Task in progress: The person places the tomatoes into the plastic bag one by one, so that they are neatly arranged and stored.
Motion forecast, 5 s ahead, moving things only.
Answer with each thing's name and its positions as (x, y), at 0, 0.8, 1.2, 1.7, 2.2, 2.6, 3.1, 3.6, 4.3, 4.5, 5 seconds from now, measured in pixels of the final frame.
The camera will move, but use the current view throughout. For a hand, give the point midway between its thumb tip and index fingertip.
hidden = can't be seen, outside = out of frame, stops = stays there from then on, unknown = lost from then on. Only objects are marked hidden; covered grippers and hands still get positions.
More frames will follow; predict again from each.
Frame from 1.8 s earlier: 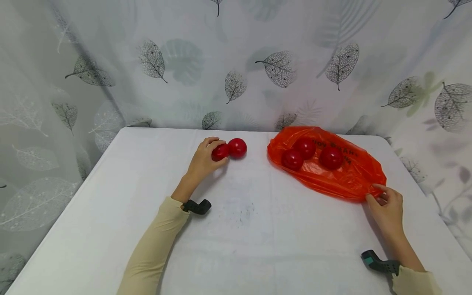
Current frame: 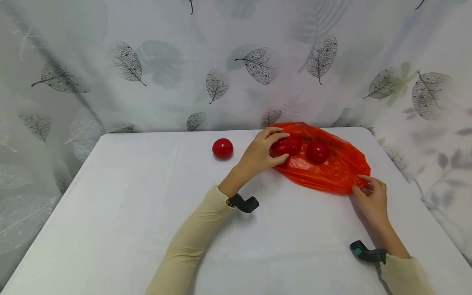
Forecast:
red tomato: (280, 147) (303, 159) (308, 166) stops
left hand: (290, 146) (314, 160) (318, 167) (319, 166) (319, 168) (318, 166) (306, 161) (279, 153) (246, 148) (238, 145) (231, 146)

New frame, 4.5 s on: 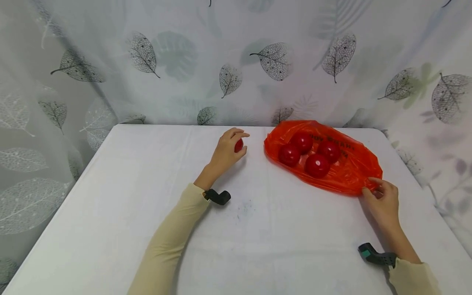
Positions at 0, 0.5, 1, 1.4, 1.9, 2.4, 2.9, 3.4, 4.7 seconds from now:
red tomato: (234, 144) (234, 144) (235, 143) (243, 139) (258, 136) (277, 138) (296, 143) (318, 150) (349, 172)
left hand: (249, 141) (242, 142) (242, 142) (250, 137) (266, 135) (285, 137) (304, 142) (327, 149) (358, 175)

